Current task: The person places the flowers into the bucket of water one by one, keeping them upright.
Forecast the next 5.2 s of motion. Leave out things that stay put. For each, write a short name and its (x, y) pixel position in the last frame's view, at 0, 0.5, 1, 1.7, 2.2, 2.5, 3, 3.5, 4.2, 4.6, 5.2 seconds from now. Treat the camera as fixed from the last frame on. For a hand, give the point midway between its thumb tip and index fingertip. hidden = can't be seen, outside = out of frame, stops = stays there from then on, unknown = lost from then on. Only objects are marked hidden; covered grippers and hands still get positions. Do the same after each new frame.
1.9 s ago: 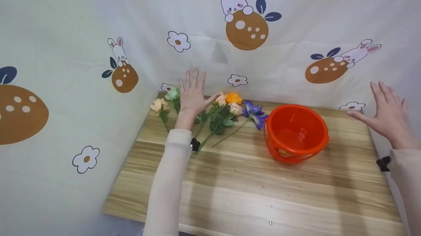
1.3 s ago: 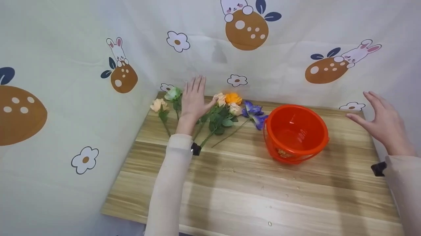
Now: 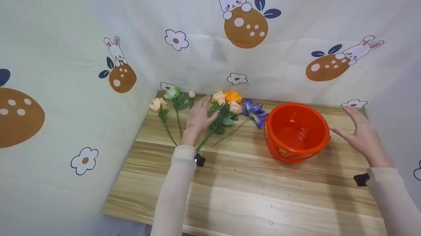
left hand: (212, 105) (215, 113) (221, 117) (227, 119) (232, 122) (235, 124) (237, 125) (236, 126) (237, 128) stops
right hand: (334, 118) (325, 124) (317, 130) stops

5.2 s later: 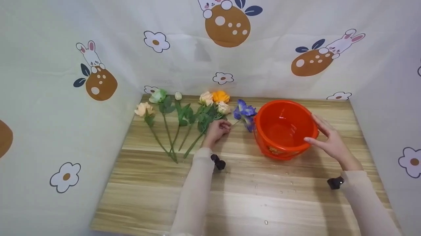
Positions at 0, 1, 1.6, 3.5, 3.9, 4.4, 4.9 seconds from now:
blue iris flower: (245, 113) (243, 93) (247, 87) (268, 106) (280, 107) (300, 100) (298, 96)
left hand: (227, 129) (230, 119) (233, 112) (253, 111) (265, 111) (279, 117) (280, 120)

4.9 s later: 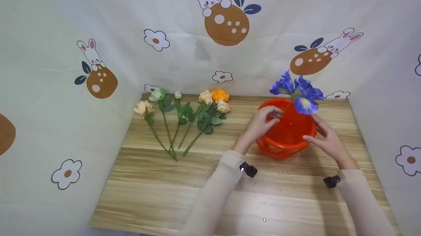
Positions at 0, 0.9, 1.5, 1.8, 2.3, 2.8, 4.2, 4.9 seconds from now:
left hand: (279, 118) (278, 118) (279, 119) (279, 119) (279, 119) (279, 118) (226, 115) (204, 121)

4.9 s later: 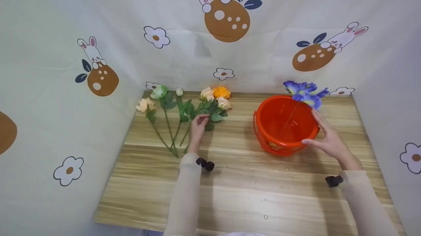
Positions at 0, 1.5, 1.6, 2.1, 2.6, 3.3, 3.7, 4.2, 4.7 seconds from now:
cream rose: (224, 104) (226, 103) (226, 103) (227, 104) (228, 101) (241, 89) (255, 89) (276, 97) (310, 91)
left hand: (205, 119) (202, 130) (202, 130) (203, 133) (206, 132) (214, 127) (219, 122) (230, 115) (250, 107)

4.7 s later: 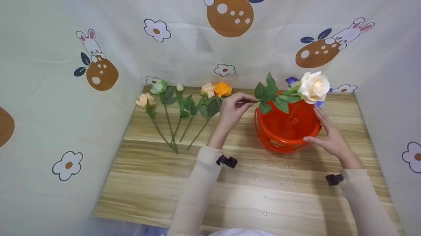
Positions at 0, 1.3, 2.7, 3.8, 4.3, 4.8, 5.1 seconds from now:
cream rose: (314, 88) (352, 72) (293, 78) stops
left hand: (252, 103) (288, 107) (284, 111) (250, 105) (228, 108) (210, 112) (203, 115)

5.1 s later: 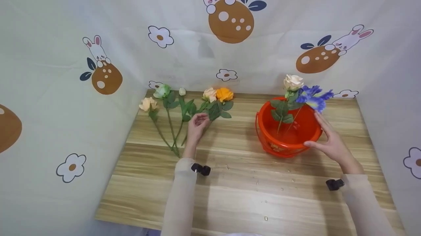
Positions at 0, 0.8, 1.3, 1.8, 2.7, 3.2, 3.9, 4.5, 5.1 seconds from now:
orange rose: (224, 94) (224, 94) (224, 94) (224, 94) (225, 95) (228, 97) (227, 97) (225, 95) (226, 86)
left hand: (205, 119) (201, 128) (203, 130) (204, 130) (205, 132) (204, 133) (209, 133) (211, 134) (212, 130)

